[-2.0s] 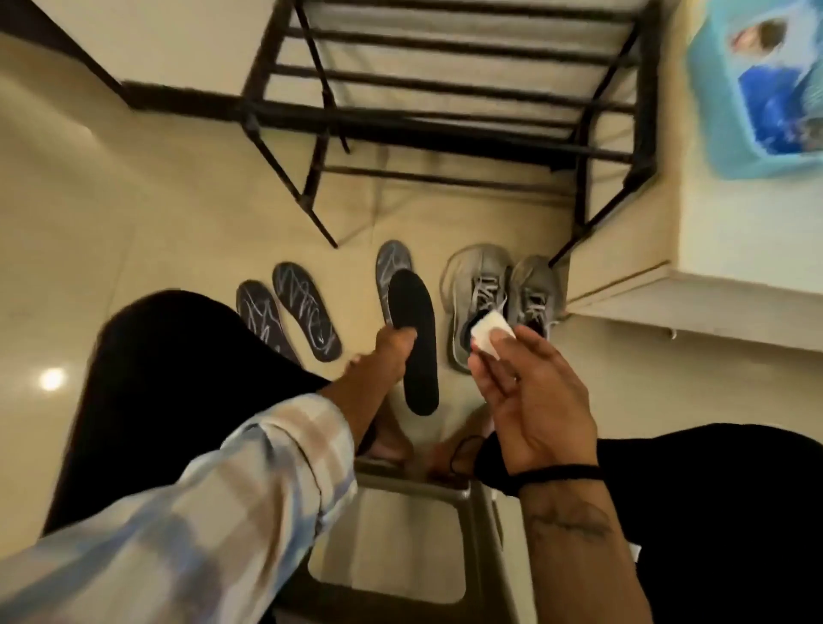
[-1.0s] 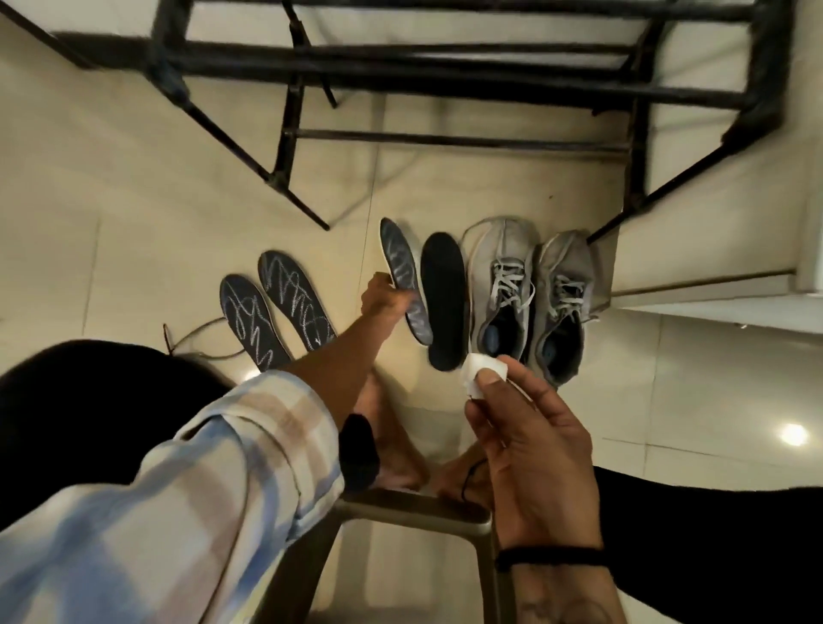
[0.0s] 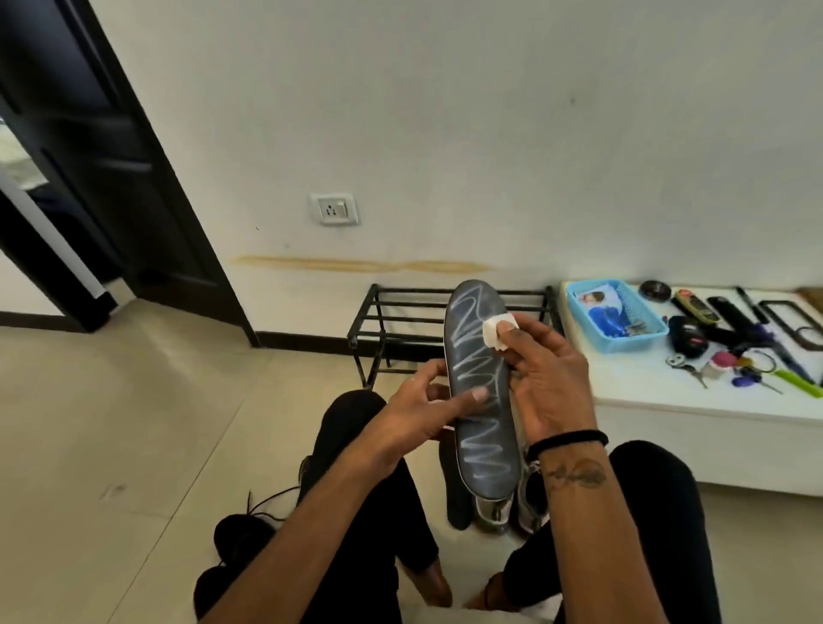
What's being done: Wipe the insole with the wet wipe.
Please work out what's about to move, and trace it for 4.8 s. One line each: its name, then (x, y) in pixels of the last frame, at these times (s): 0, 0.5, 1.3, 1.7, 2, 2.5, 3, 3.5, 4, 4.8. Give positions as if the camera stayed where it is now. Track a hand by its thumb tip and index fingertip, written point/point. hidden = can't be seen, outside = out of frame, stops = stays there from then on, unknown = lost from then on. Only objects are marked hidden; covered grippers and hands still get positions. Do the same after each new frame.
dark insole with pale edge: (481, 389) (469, 449) (446, 455) (438, 443) stops
white wet wipe: (498, 331) (455, 379) (436, 352) (417, 347) (432, 345) (437, 340) (435, 340) (441, 349) (435, 354) (423, 367)
left hand: (484, 388)/(468, 363) (400, 345)/(467, 357) (406, 384)/(452, 386) (403, 380)/(440, 376) (404, 375)/(443, 372) (405, 373)/(449, 370) (406, 373)/(448, 372) (405, 376)/(451, 375) (405, 378)/(446, 375) (402, 378)/(445, 379)
right hand: (500, 328)/(507, 317) (454, 379)/(456, 361) (431, 348)/(430, 337) (410, 345)/(408, 343) (428, 343)/(424, 339) (429, 339)/(428, 334) (428, 339)/(427, 335) (435, 349)/(435, 345) (427, 354)/(426, 352) (414, 368)/(414, 365)

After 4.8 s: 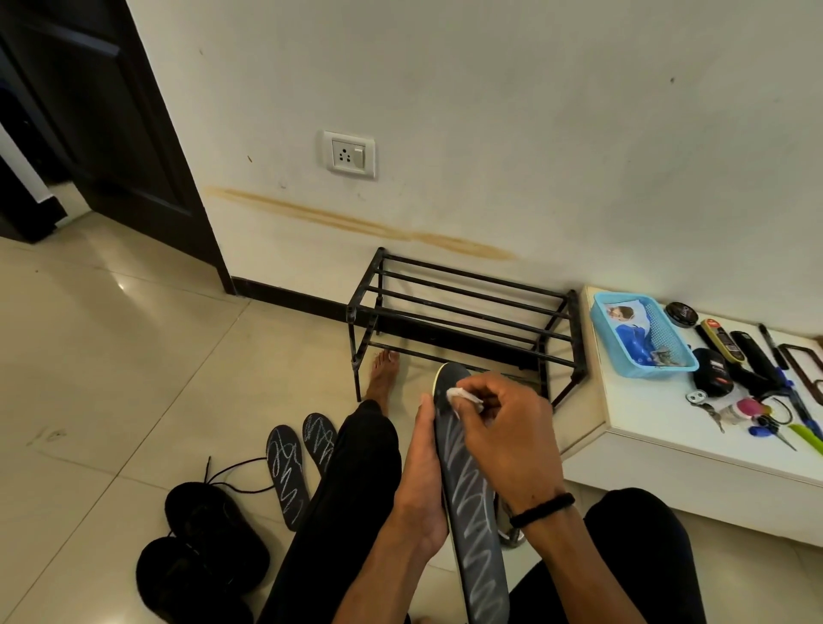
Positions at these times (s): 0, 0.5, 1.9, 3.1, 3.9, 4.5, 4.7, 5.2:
dark insole with pale edge: (471, 502) (474, 506) (468, 508) (453, 514) (473, 508) (457, 489) (467, 501) (464, 503)
white wet wipe: (463, 396) (459, 393) (447, 395) (424, 448) (463, 393) (450, 502) (470, 443) (461, 426)
left hand: (433, 404)/(482, 409) (448, 410)/(493, 422) (434, 409)/(481, 417) (427, 406)/(477, 422) (429, 409)/(485, 419) (409, 406)/(473, 414) (414, 405)/(476, 415) (415, 407)/(465, 416)
right hand: (452, 395)/(452, 391) (453, 395)/(450, 386) (456, 411)/(445, 394) (447, 455)/(430, 445) (470, 406)/(460, 391) (461, 541)/(437, 511) (476, 452)/(462, 439) (464, 445)/(455, 431)

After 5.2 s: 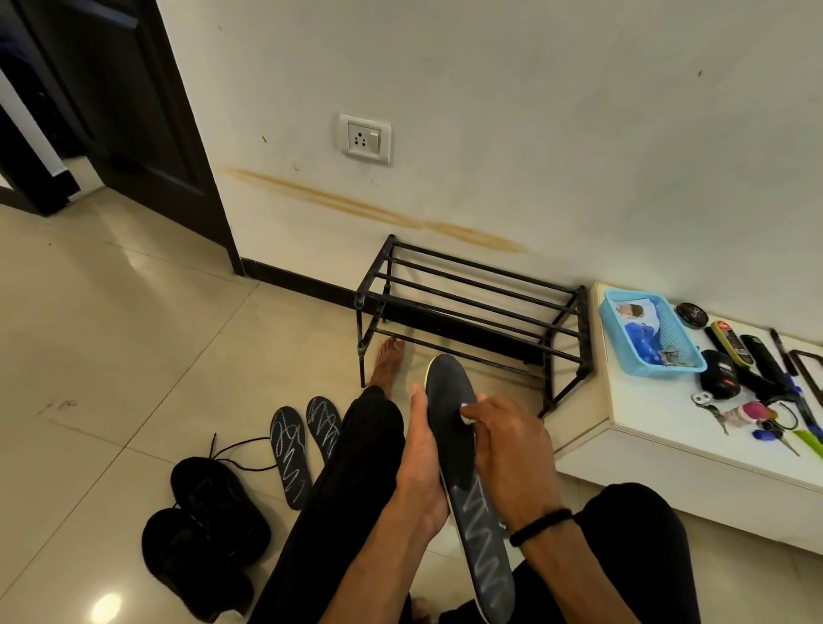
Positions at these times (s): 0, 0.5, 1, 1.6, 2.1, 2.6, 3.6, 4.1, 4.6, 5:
dark insole with pale edge: (467, 488) (466, 489) (472, 497) (472, 496) (468, 487) (469, 488) (471, 489) (481, 483) stops
white wet wipe: (467, 413) (486, 475) (483, 445) (487, 422) (456, 440) (470, 420) (456, 411) (471, 380) (468, 374) (491, 363)
left hand: (422, 391)/(471, 404) (418, 382)/(477, 405) (426, 393)/(485, 415) (438, 394)/(484, 409) (431, 385)/(491, 407) (435, 395)/(489, 406) (442, 397)/(493, 407) (446, 397)/(494, 399) (451, 395)/(498, 400) (455, 392)/(503, 403)
right hand: (469, 431)/(460, 417) (491, 484)/(485, 460) (498, 450)/(496, 435) (497, 420)/(512, 401) (457, 445)/(454, 433) (473, 427)/(470, 426) (453, 413)/(452, 406) (471, 379)/(473, 374) (470, 375)/(471, 367) (492, 359)/(493, 354)

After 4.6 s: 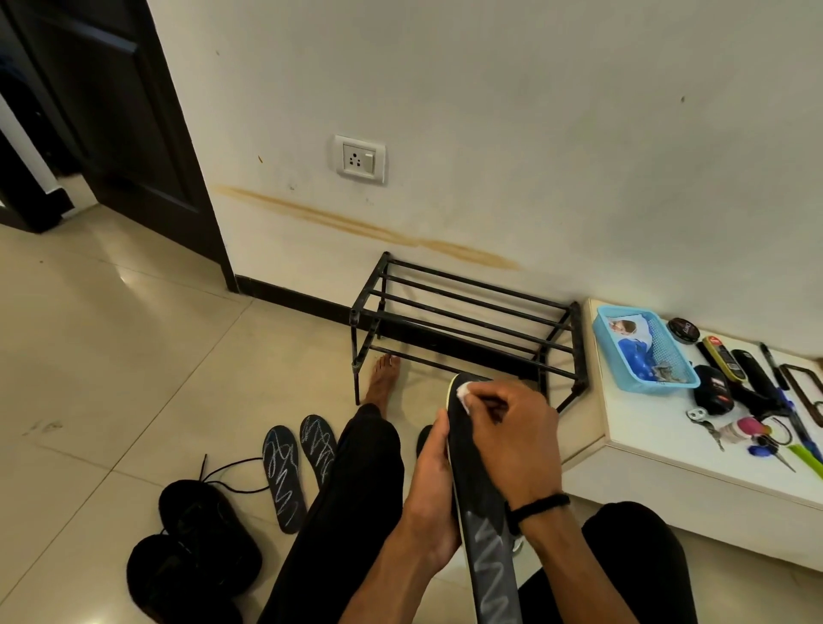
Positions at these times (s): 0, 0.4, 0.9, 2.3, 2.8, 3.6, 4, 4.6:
dark insole with pale edge: (480, 508) (482, 506) (478, 514) (471, 519) (483, 460) (489, 447) (468, 437) (483, 440)
white wet wipe: (464, 395) (487, 383) (480, 378) (463, 399) (468, 437) (472, 437) (448, 527) (470, 444)
left hand: (447, 417)/(494, 421) (451, 414)/(499, 424) (451, 414)/(500, 425) (453, 421)/(500, 432) (445, 433)/(499, 447) (461, 435)/(505, 443) (444, 418)/(491, 432) (450, 428)/(501, 436)
right hand: (466, 396)/(466, 388) (487, 380)/(489, 374) (482, 373)/(481, 370) (463, 402)/(461, 399) (472, 441)/(465, 430) (479, 439)/(471, 429) (454, 545)/(442, 526) (479, 453)/(471, 440)

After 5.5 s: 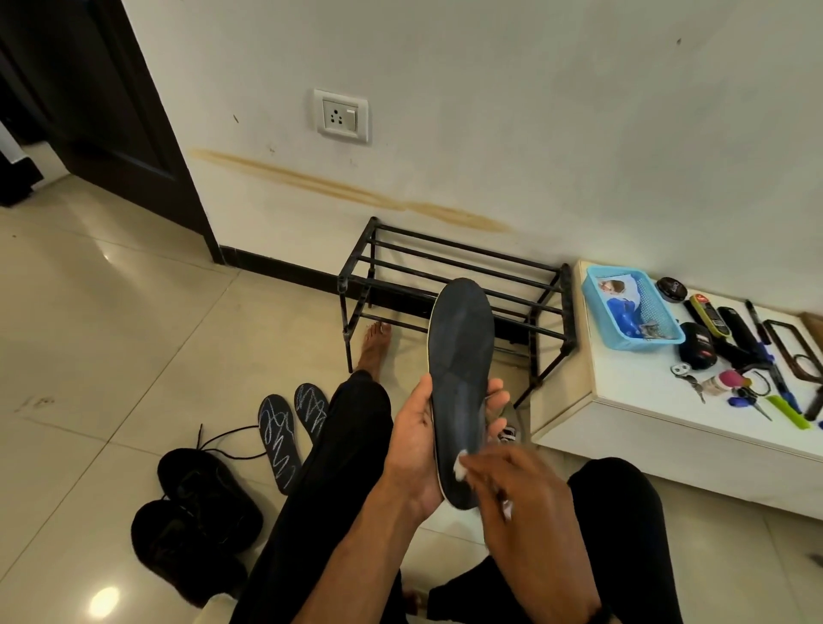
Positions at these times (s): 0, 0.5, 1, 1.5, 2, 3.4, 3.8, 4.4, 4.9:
white wet wipe: (460, 467) (480, 415) (473, 468) (524, 429) (516, 424) (525, 428) (529, 415) (471, 358) (462, 480)
left hand: (431, 377)/(480, 387) (434, 381)/(483, 390) (423, 378)/(474, 391) (497, 387)/(493, 408) (511, 414)/(493, 396) (504, 423)/(494, 417) (504, 409)/(499, 421) (446, 373)/(500, 396) (422, 379)/(478, 392)
right hand: (469, 488)/(459, 468) (488, 434)/(484, 415) (475, 485)/(467, 465) (538, 440)/(519, 420) (520, 433)/(523, 412) (547, 419)/(541, 412) (538, 418)/(541, 402) (485, 366)/(469, 353) (476, 497)/(454, 479)

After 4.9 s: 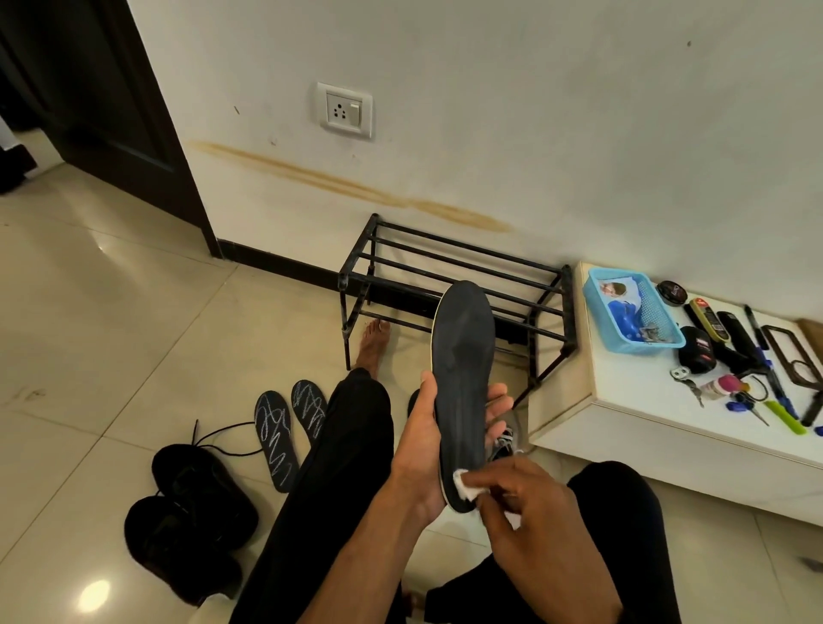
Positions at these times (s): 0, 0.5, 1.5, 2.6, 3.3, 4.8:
dark insole with pale edge: (462, 395) (473, 406) (459, 400) (467, 432) (470, 436) (475, 450)
white wet wipe: (465, 484) (496, 331) (463, 525) (490, 386) (510, 374) (470, 339)
left hand: (425, 380)/(481, 394) (447, 377)/(501, 397) (429, 373)/(483, 386) (421, 369)/(486, 379) (435, 373)/(488, 391) (447, 378)/(502, 400)
right hand: (479, 500)/(457, 483) (509, 339)/(497, 329) (469, 527)/(456, 510) (492, 376)/(495, 366) (507, 365)/(514, 347) (462, 341)/(480, 322)

